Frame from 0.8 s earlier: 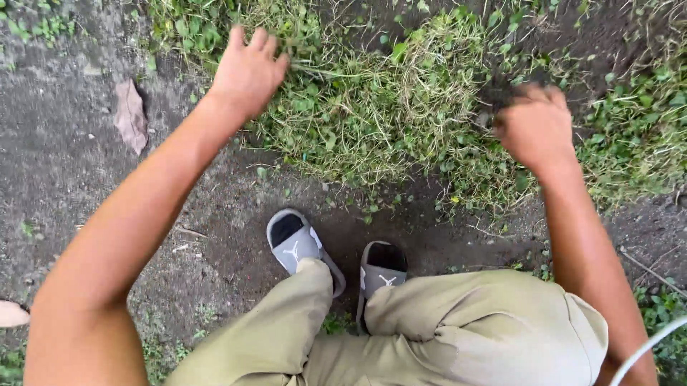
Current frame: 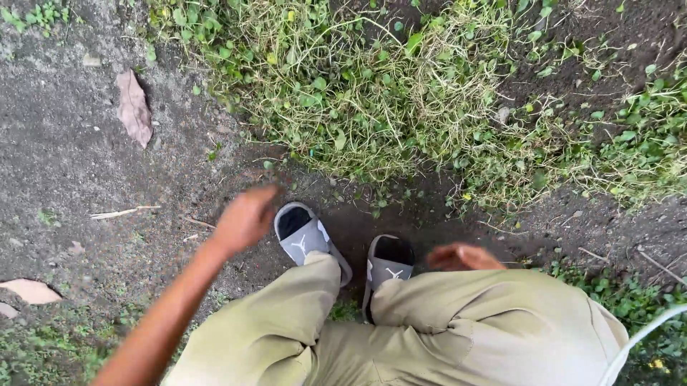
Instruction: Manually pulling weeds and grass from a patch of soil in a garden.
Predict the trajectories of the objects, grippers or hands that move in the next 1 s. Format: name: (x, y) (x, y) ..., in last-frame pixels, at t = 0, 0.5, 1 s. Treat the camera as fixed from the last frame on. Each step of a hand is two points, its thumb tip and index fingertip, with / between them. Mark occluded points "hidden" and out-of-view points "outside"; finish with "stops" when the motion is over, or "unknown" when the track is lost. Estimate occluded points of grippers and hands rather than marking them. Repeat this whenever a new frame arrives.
left hand: (270, 210)/(274, 204) (302, 294)/(313, 270) (125, 365)/(118, 355)
right hand: (467, 243)/(445, 244) (617, 324)/(578, 259) (625, 321)/(605, 280)

